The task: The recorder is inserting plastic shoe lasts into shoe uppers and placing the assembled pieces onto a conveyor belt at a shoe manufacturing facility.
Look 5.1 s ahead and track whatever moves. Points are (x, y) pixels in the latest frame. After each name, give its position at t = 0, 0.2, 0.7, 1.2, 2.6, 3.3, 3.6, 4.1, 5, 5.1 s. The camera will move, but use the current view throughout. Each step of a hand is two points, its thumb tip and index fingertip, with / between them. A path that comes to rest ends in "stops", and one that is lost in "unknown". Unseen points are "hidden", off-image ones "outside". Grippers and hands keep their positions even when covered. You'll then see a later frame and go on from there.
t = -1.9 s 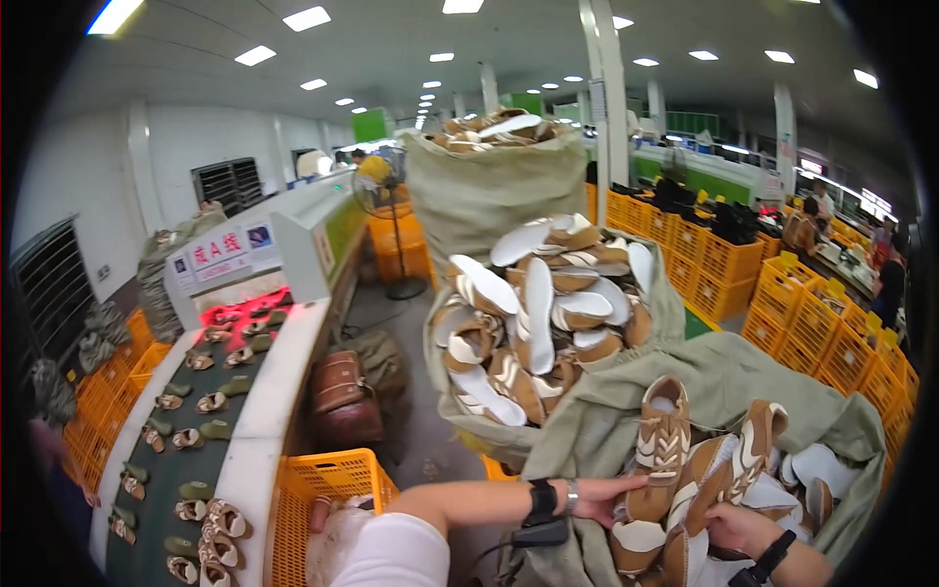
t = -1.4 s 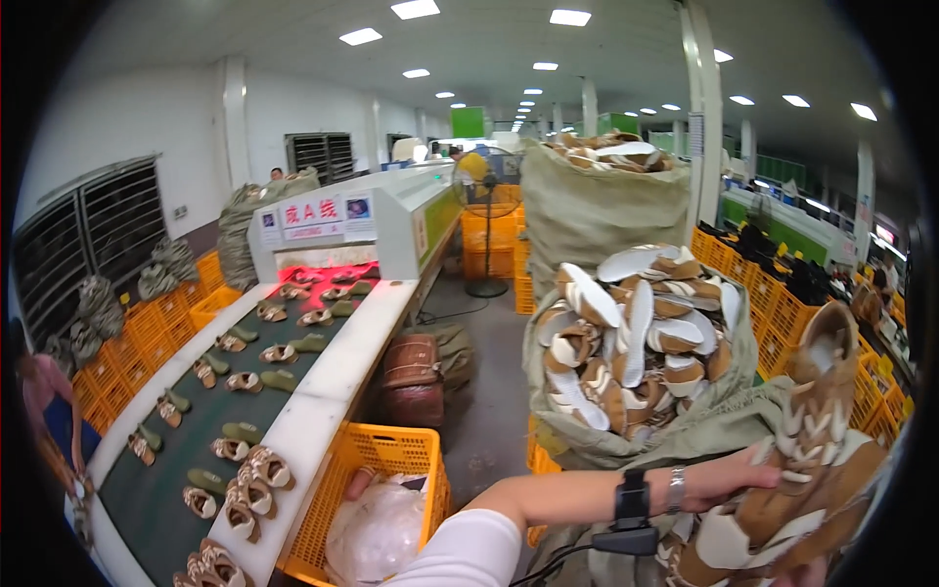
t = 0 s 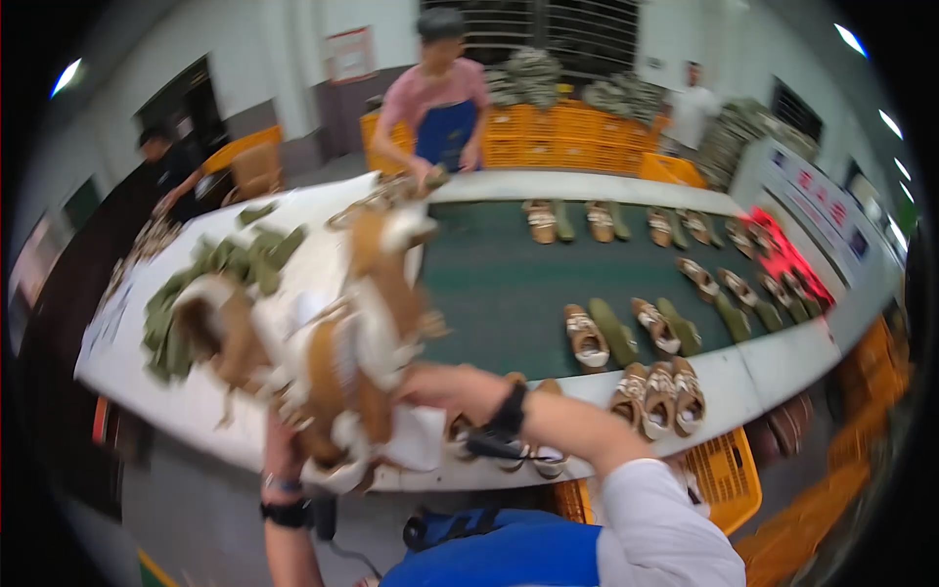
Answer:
bunch of brown and white shoe uppers: (323, 352) (276, 360) (310, 380) (289, 384) (285, 369) stops
brown and white shoe upper: hidden hidden hidden (357, 372) (400, 372) (413, 343) (444, 322) (444, 324) (446, 327) (473, 308)
left hand: (290, 423)/(287, 393) (257, 408)/(261, 382) (280, 397)/(285, 382) (264, 393)/(260, 365) (344, 384)/(366, 371) (393, 367)/(389, 338) (410, 340)/(414, 315) (409, 340)/(412, 321) (427, 349)/(443, 322) (423, 353)/(437, 322)
right hand: (381, 409)/(369, 404) (324, 400)/(313, 396) (342, 404)/(342, 398) (360, 404)/(369, 367) (418, 387)/(384, 375) (421, 372)/(422, 351) (446, 350)/(450, 332) (465, 352)/(466, 329) (440, 378)/(444, 365) (472, 345)/(472, 333)

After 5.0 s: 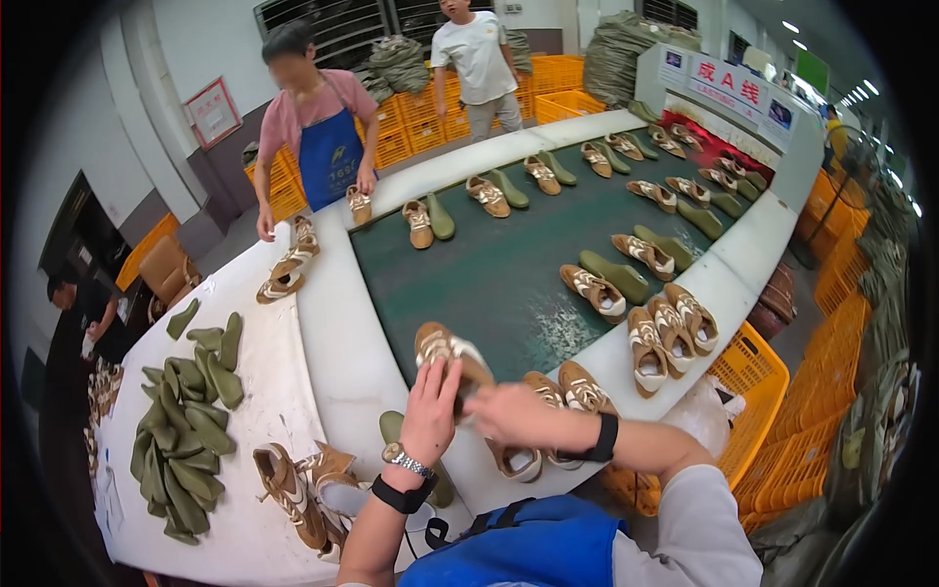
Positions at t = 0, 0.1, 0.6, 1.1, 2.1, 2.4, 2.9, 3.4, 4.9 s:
brown and white shoe upper: (453, 367) (464, 330) (487, 314) (486, 305) (486, 305) (486, 305) (486, 305) (486, 305) (511, 304)
green plastic shoe last: hidden hidden hidden hidden (237, 391) (308, 363) (456, 393) (493, 454) (562, 308)
green plastic shoe last: hidden hidden hidden (187, 479) (187, 479) (187, 479) (210, 503) (298, 510) (405, 483)
left hand: (449, 402)/(454, 367) (447, 408)/(448, 371) (292, 540)/(278, 533) (329, 486)/(306, 474) (248, 431)/(257, 416) (216, 469)/(194, 474) (219, 521)/(230, 506) (304, 549)/(328, 538) (418, 531)/(437, 509)
right hand: (477, 424)/(473, 409) (485, 372)/(479, 358) (507, 337)/(498, 329) (383, 481)/(357, 449) (274, 392)/(277, 394) (320, 364)/(318, 388) (486, 394)/(457, 406) (527, 445)/(479, 456) (528, 326)/(521, 314)

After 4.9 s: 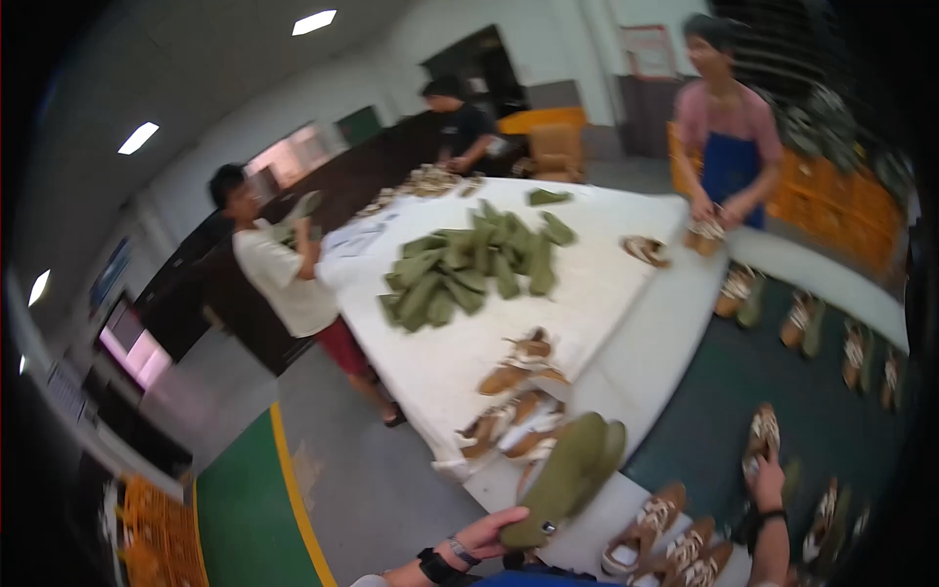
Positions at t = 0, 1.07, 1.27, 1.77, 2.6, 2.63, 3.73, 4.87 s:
brown and white shoe upper: (761, 443) (779, 427) stops
green plastic shoe last: (558, 481) (698, 403) (708, 429) (706, 415) (709, 428) (712, 429) (731, 445) (731, 445)
brown and white shoe upper: hidden hidden (499, 367) (499, 367) (499, 367) (499, 367) (463, 481) (441, 454)
left hand: (516, 511)/(544, 512) (656, 478)/(666, 447) (595, 519)/(612, 495) (465, 569)/(466, 567) (472, 408)/(464, 382) (482, 396)/(470, 364) (398, 452)/(404, 439) (387, 423)/(404, 416)
right hand: (750, 473)/(758, 457) (697, 423)/(713, 399) (700, 446)/(718, 417) (697, 439)/(717, 412) (688, 455)/(699, 434) (681, 452)/(692, 431) (457, 495)/(465, 462) (426, 466)/(414, 431)

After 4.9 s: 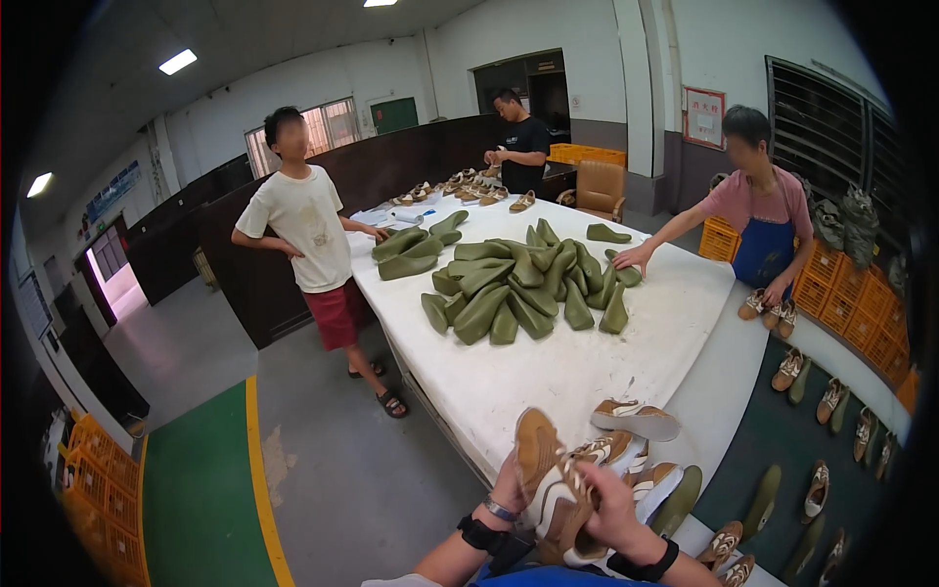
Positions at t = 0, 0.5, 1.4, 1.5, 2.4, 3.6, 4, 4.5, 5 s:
brown and white shoe upper: (555, 484) (568, 403) (562, 425) (564, 425) (700, 488) hidden hidden hidden hidden
left hand: (528, 447)/(541, 440) (565, 447)/(559, 410) (543, 441)/(535, 416) (543, 440)/(535, 415) (698, 477)/(704, 480) (683, 568)/(702, 561) outside outside outside
right hand: (578, 500)/(582, 460) (586, 432)/(592, 393) (574, 448)/(562, 445) (577, 450)/(563, 450) (719, 519)/(741, 491) outside/(723, 582) outside outside outside

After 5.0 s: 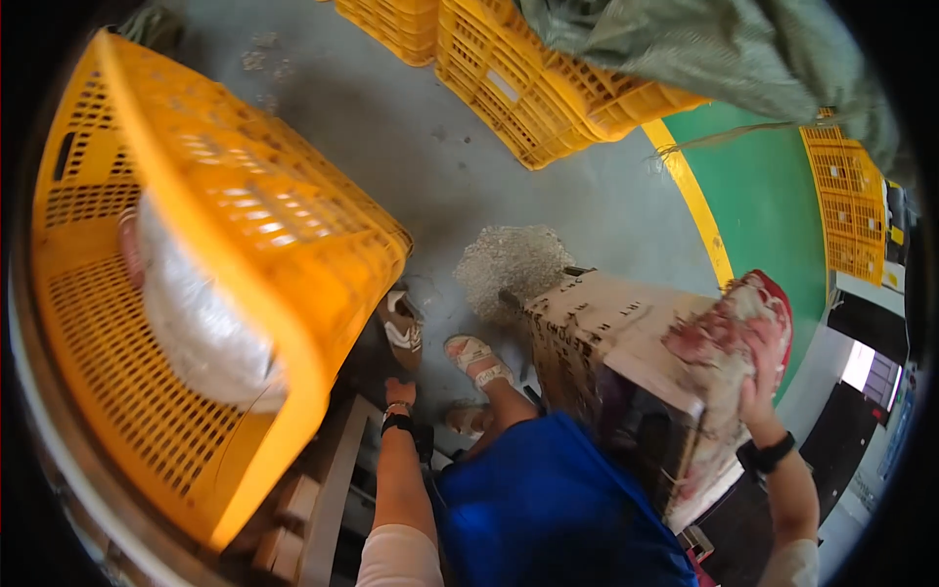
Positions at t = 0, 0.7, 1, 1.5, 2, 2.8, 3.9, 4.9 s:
brown and white shoe upper: (401, 326) (488, 352) outside hidden hidden hidden hidden hidden
left hand: (416, 386)/(398, 381) (488, 379)/(474, 377) outside unknown
right hand: (737, 377)/(746, 336) (717, 360)/(725, 327) (671, 338)/(671, 300) unknown

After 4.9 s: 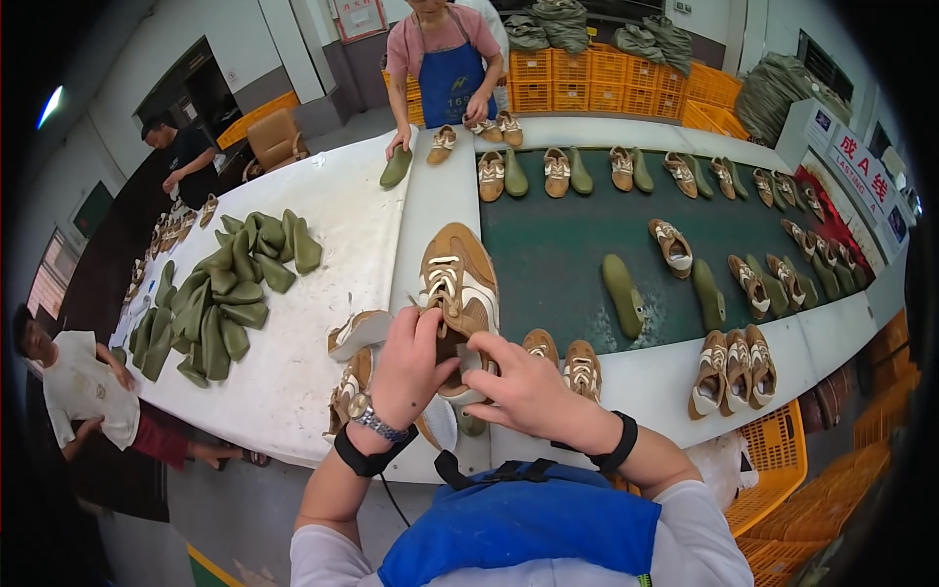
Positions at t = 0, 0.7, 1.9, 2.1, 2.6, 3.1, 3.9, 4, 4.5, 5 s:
green plastic shoe last: (472, 420) (472, 420) (472, 420) (472, 420) (472, 420) (472, 420) (543, 285) stops
brown and white shoe upper: (458, 305) (541, 341) (582, 219) stops
brown and white shoe upper: (429, 391) (429, 391) (429, 391) (429, 391) (429, 391) (429, 391) (429, 391) (432, 395) (526, 376) (495, 402)
left hand: (449, 353)/(442, 315) (510, 354)/(523, 334) (454, 425)/(452, 398) (454, 425)/(453, 399) (352, 408)/(327, 391) (366, 413)/(336, 396) (404, 425)/(378, 403) (439, 436)/(409, 411) (456, 393)/(456, 362) (453, 364)/(441, 364)
right hand: (473, 408)/(473, 377) (528, 422)/(528, 404) (592, 347)/(584, 337) (587, 398)/(584, 371) (551, 401)/(540, 378) (478, 383)/(477, 360) (556, 320)/(546, 303) (554, 339)/(544, 322) (536, 338)/(513, 339) (519, 420)/(503, 354)

